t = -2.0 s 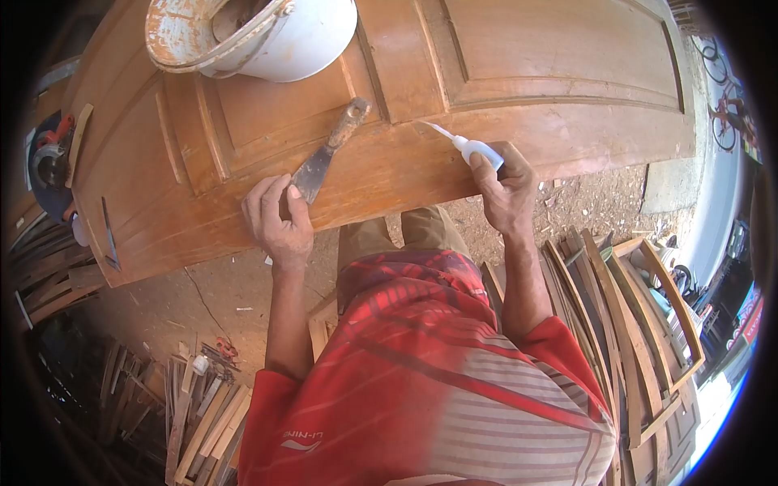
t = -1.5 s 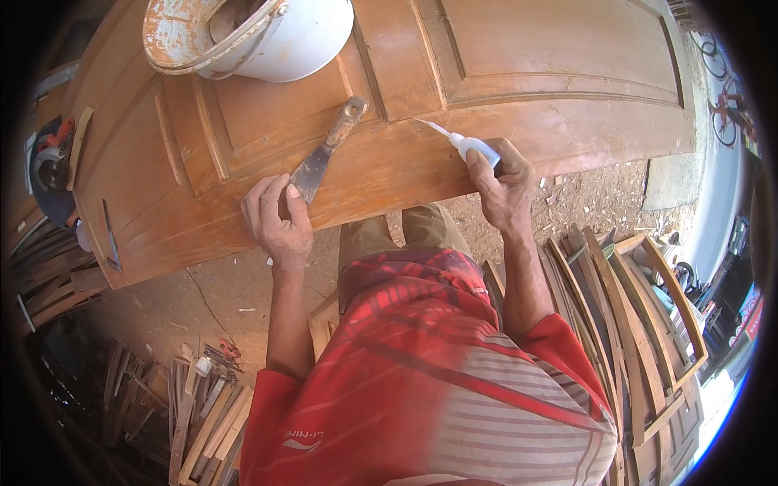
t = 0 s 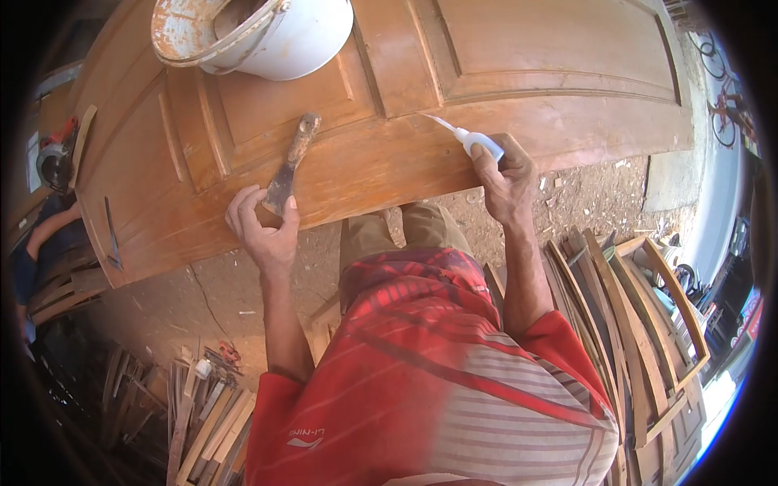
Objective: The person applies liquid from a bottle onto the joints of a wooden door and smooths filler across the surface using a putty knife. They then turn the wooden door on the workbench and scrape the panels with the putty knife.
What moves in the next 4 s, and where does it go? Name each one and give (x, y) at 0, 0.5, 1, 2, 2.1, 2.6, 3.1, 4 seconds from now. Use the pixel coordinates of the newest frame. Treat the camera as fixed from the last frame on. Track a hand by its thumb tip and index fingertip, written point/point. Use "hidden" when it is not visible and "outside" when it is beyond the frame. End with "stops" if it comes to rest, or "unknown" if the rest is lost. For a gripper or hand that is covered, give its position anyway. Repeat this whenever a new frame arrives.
small white glue bottle with nozzle: (478, 143) (488, 143) (481, 142) (489, 143) (490, 142) (494, 142) (495, 142) (508, 140)
right hand: (473, 147)/(475, 149) (482, 144)/(482, 143) (477, 144)/(477, 143) (484, 144)/(483, 144) (486, 143)/(485, 144) (489, 143)/(488, 145) (490, 142)/(491, 144) (505, 138)/(505, 141)

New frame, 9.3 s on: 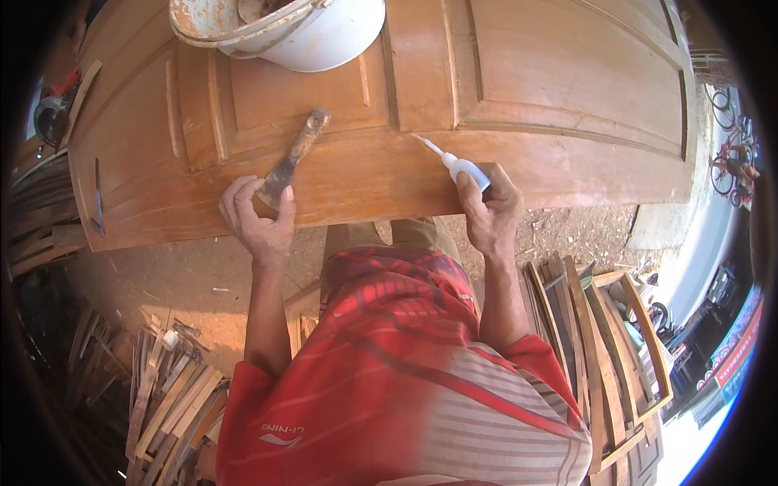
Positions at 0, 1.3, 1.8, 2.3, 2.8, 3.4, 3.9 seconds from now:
small white glue bottle with nozzle: (463, 171) (485, 176) (494, 177) (498, 177) (477, 188) (184, 175) (161, 176)
right hand: (461, 174)/(463, 176) (483, 177)/(483, 179) (493, 177)/(492, 179) (496, 177)/(495, 178) (477, 194)/(469, 187) outside (278, 20)/(285, 19)

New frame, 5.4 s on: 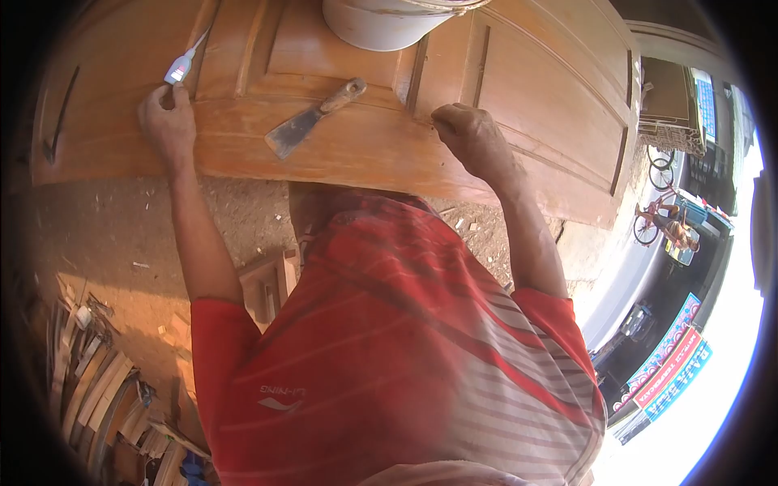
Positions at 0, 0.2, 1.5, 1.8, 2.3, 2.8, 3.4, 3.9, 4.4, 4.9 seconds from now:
small white glue bottle with nozzle: (179, 69) (180, 69) (168, 75) (168, 75) (168, 75) (168, 76) (167, 75) (165, 77) (165, 78) (149, 84)
left hand: (180, 83)/(166, 86) (179, 80)/(163, 80) (176, 79)/(157, 84) (177, 80)/(159, 84) (176, 80)/(157, 83) (176, 79)/(157, 83) (178, 77)/(156, 77) (176, 72)/(157, 75) (176, 73)/(160, 76) (155, 81)/(149, 84)
right hand: (442, 124)/(445, 124) (445, 125)/(446, 125) (431, 127)/(426, 119) (437, 121)/(433, 116) (457, 126)/(454, 120) (447, 127)/(444, 120) (449, 127)/(446, 122) (448, 120)/(448, 114) outside (463, 91)/(466, 83)

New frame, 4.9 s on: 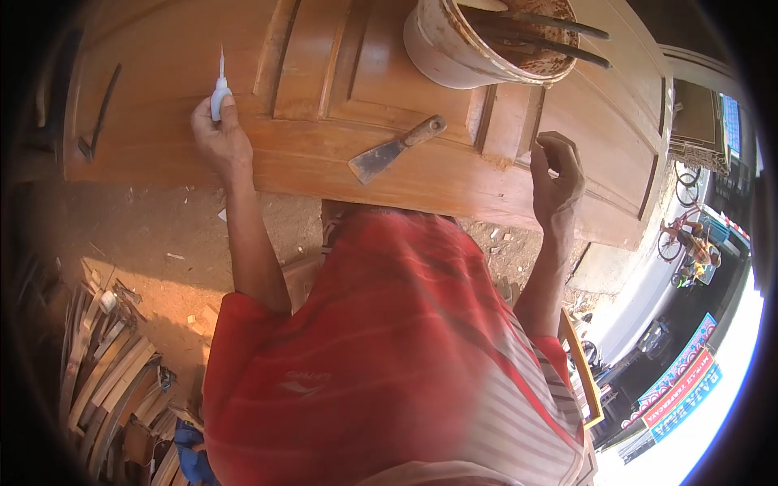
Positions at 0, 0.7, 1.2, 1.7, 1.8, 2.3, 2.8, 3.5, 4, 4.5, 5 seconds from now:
small white glue bottle with nozzle: (220, 97) (364, 152) (318, 215) (340, 135) (335, 116) (243, 43) (237, 43) (239, 43) stops
putty knife with wooden handle: (396, 147) (396, 147) (378, 163) (514, 231) (523, 239) (520, 226) (524, 225) (524, 225) (524, 225) (527, 221) (553, 205)
left hand: (228, 95)/(218, 96) (362, 164)/(355, 147) (325, 225)/(318, 206) (348, 147)/(339, 124) (344, 126)/(335, 104) (254, 46)/(243, 38) (247, 43)/(238, 41) (253, 40)/(245, 37) (249, 42)/(232, 36) (245, 46)/(216, 39) (248, 56)/(204, 48)
right hand: (536, 147)/(538, 139) (416, 180)/(409, 147) (407, 178)/(409, 169) (500, 248)/(513, 244) (512, 252)/(523, 249) (510, 231)/(508, 234) (515, 231)/(508, 229) (514, 229)/(507, 233) (514, 226)/(510, 234) (516, 223)/(513, 227) (542, 208)/(541, 217)

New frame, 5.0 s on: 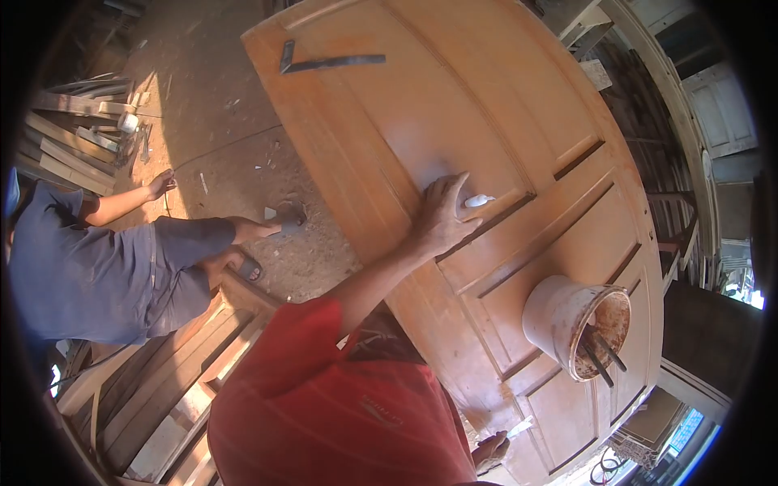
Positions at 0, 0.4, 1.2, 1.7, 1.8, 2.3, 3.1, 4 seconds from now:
putty knife with wooden handle: (511, 434) (536, 415) (516, 423) (507, 419) (504, 418) (509, 428) (511, 416) (508, 421)
left hand: (475, 217)/(465, 177) (460, 296)/(456, 269) (485, 380)/(494, 373) stops
right hand: (502, 431)/(496, 436) (530, 417)/(526, 416) (510, 431)/(523, 417) (501, 428)/(513, 415) (498, 429)/(509, 416) (502, 438)/(515, 425) (508, 427)/(514, 416) (509, 431)/(514, 420)

